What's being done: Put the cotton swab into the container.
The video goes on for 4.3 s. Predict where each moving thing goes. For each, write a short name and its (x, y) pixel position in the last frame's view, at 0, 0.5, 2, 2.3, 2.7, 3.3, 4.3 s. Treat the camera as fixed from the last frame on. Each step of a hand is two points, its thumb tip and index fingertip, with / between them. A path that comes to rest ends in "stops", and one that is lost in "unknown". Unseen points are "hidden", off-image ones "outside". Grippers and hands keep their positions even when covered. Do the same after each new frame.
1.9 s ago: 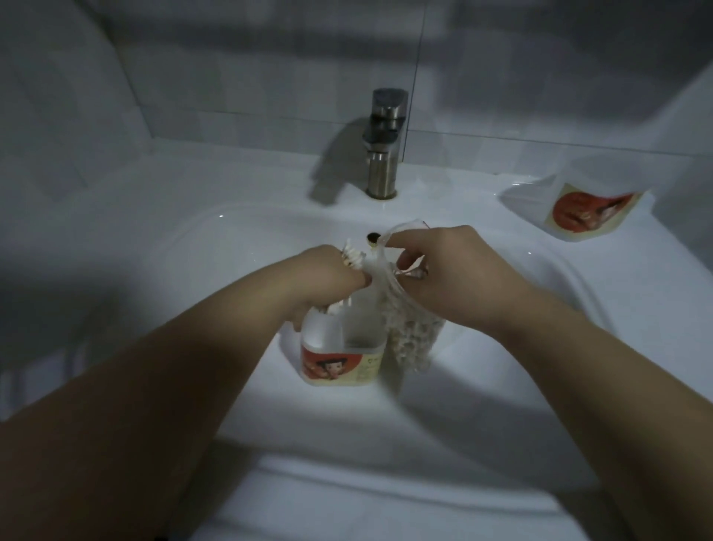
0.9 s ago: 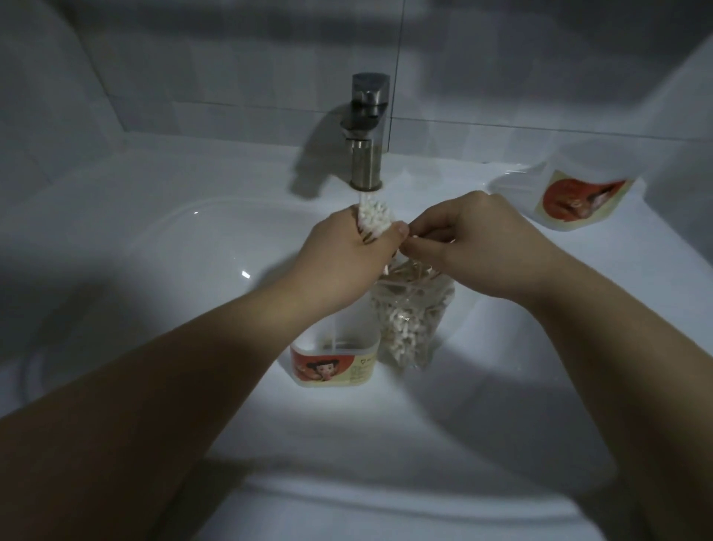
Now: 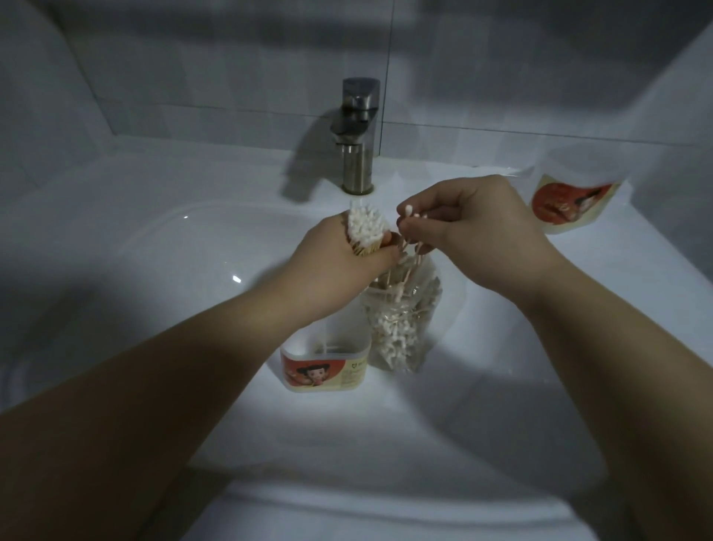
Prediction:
large bundle of cotton swabs: (367, 230) (361, 232) (333, 197) (333, 195) (324, 186) (323, 194) (382, 227)
a few cotton swabs: (405, 247) (412, 233) (399, 254) (395, 270) (390, 283) (390, 292) (413, 236)
left hand: (397, 248)/(399, 243) (404, 257)/(395, 250) (371, 207)/(357, 190) (372, 201)/(368, 188) (356, 184)/(353, 166) (352, 183)/(345, 170) (412, 254)/(408, 243)
right hand: (403, 223)/(402, 210) (416, 204)/(417, 192) (400, 227)/(402, 217) (391, 241)/(391, 230) (382, 250)/(382, 243) (380, 263)/(375, 253) (412, 211)/(409, 200)

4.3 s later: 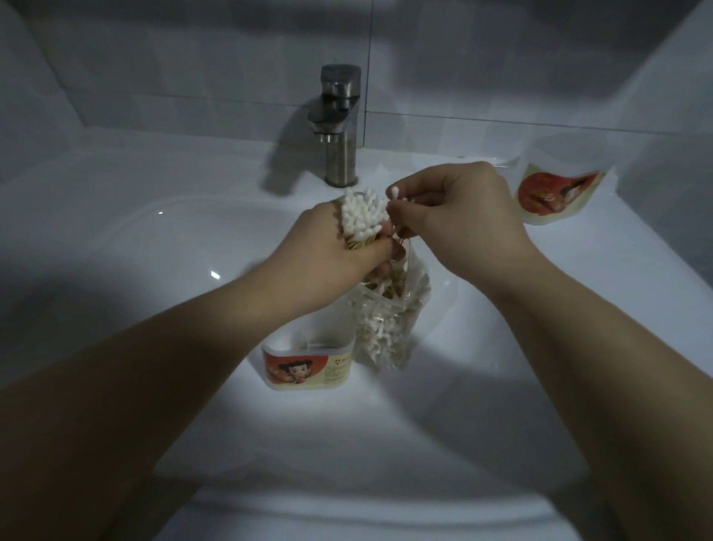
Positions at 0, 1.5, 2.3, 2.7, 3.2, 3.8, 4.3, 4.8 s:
large bundle of cotton swabs: (363, 220) (347, 208) (331, 203) (342, 212) (344, 214) (347, 213) (344, 214) (354, 229)
left hand: (394, 247)/(390, 236) (379, 210)/(379, 226) (360, 200)/(359, 218) (370, 210)/(369, 227) (374, 212)/(372, 227) (374, 213)/(376, 227) (371, 209)/(378, 214) (380, 253)/(388, 238)
right hand: (394, 203)/(391, 191) (398, 195)/(401, 176) (382, 263)/(368, 257) (378, 295)/(369, 292) (383, 301)/(367, 298) (382, 260)/(372, 261) (391, 218)/(385, 227) (386, 219)/(383, 227)

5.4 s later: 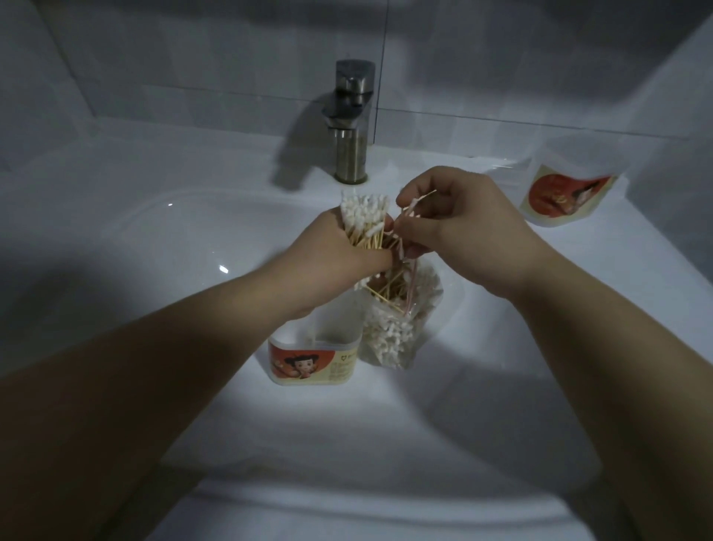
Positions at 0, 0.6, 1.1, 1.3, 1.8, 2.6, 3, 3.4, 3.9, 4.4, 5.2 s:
large bundle of cotton swabs: (365, 226) (374, 227) (374, 226) (372, 227) (363, 222) (340, 206) (346, 210) (348, 210) (343, 207) (336, 203) (363, 227)
a few cotton swabs: (408, 221) (418, 197) (432, 180) (446, 174) (393, 226) hidden hidden hidden hidden hidden hidden
a few cotton swabs: hidden hidden hidden hidden hidden hidden hidden (390, 278) (397, 231) (403, 220) (409, 211)
left hand: (389, 260)/(400, 236) (398, 254)/(399, 251) (401, 236)/(403, 243) (390, 240)/(400, 252) (388, 229)/(399, 228) (367, 206)/(369, 211) (373, 211)/(375, 216) (371, 210)/(375, 214) (368, 204)/(377, 208) (368, 200)/(370, 201) (388, 245)/(391, 249)
right hand: (400, 224)/(402, 208) (417, 194)/(416, 182) (438, 171)/(439, 156) (459, 163)/(460, 146) (400, 203)/(392, 191) (375, 297)/(402, 296) (373, 305)/(410, 308) (384, 286)/(409, 295) (389, 221)/(413, 247) (406, 203)/(421, 225) (419, 195)/(413, 206)

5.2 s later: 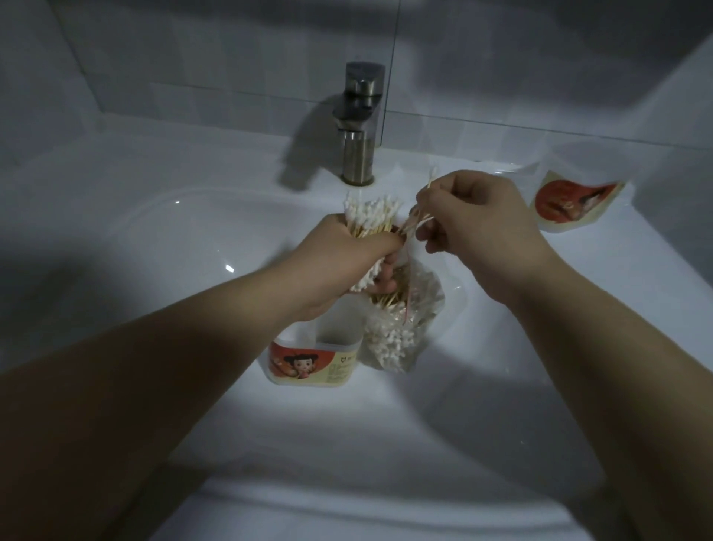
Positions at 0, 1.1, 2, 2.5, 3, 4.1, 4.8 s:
large bundle of cotton swabs: (370, 229) (365, 223) (357, 223) (345, 214) (355, 217) (367, 226) (349, 206)
left hand: (395, 248)/(398, 251) (397, 226)/(407, 224) (388, 229)/(393, 228) (377, 215)/(375, 218) (385, 222)/(387, 217) (397, 241)/(406, 229) (385, 216)/(381, 209)
right hand: (427, 198)/(421, 209) (396, 228)/(364, 191) (356, 275)/(359, 172) (390, 265)/(384, 261) (381, 283)/(399, 290) (402, 207)/(400, 231) (386, 279)/(396, 293)

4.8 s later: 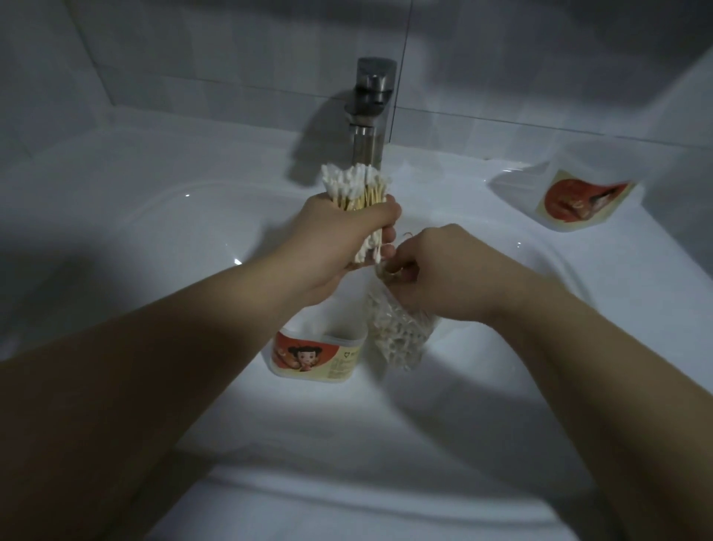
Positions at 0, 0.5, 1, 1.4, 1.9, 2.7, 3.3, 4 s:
large bundle of cotton swabs: (359, 202) (352, 201) (362, 195) (371, 199) (372, 201) (363, 199) (367, 189) (375, 210)
a few cotton swabs: hidden hidden hidden hidden hidden (396, 246) (405, 241) (424, 213)
left hand: (394, 212)/(391, 205) (386, 213)/(384, 202) (398, 209)/(395, 200) (392, 219)/(391, 215) (399, 218)/(390, 210) (383, 218)/(381, 217) (396, 200)/(393, 195) (407, 228)/(409, 213)
right hand: (394, 275)/(404, 290) (374, 271)/(381, 281) (382, 267)/(387, 284) (377, 262)/(386, 282) (382, 257)/(391, 272) (380, 242)/(402, 261) (395, 211)/(411, 241) (419, 192)/(423, 217)

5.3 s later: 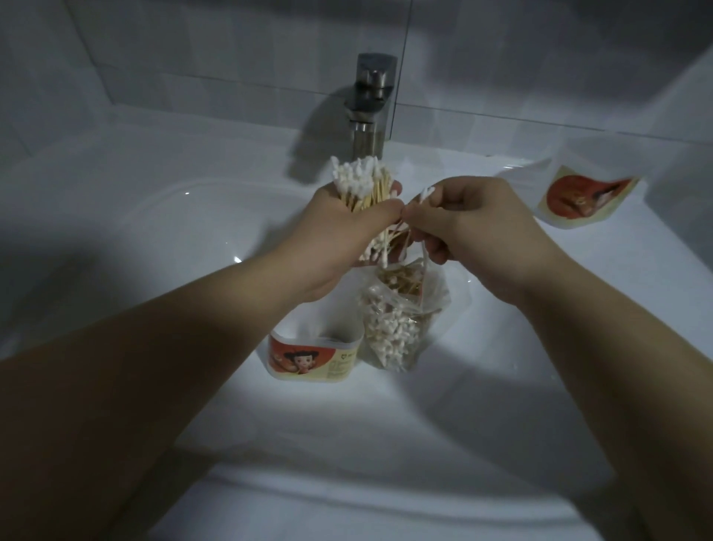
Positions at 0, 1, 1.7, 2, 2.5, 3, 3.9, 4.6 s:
large bundle of cotton swabs: (368, 199) (368, 207) (367, 210) (370, 215) (366, 213) (362, 210) (373, 219) (370, 206)
left hand: (395, 205)/(397, 191) (402, 230)/(411, 214) (405, 230)/(420, 220) (408, 233)/(419, 226) (402, 229)/(414, 220) (395, 230)/(391, 218) (403, 242)/(406, 228) (402, 228)/(399, 208)
right hand: (402, 203)/(416, 228) (380, 246)/(372, 193) (365, 249)/(369, 183) (367, 275)/(375, 165) (367, 274)/(382, 151) (388, 286)/(382, 278) (396, 266)/(410, 286) (393, 280)/(390, 291)

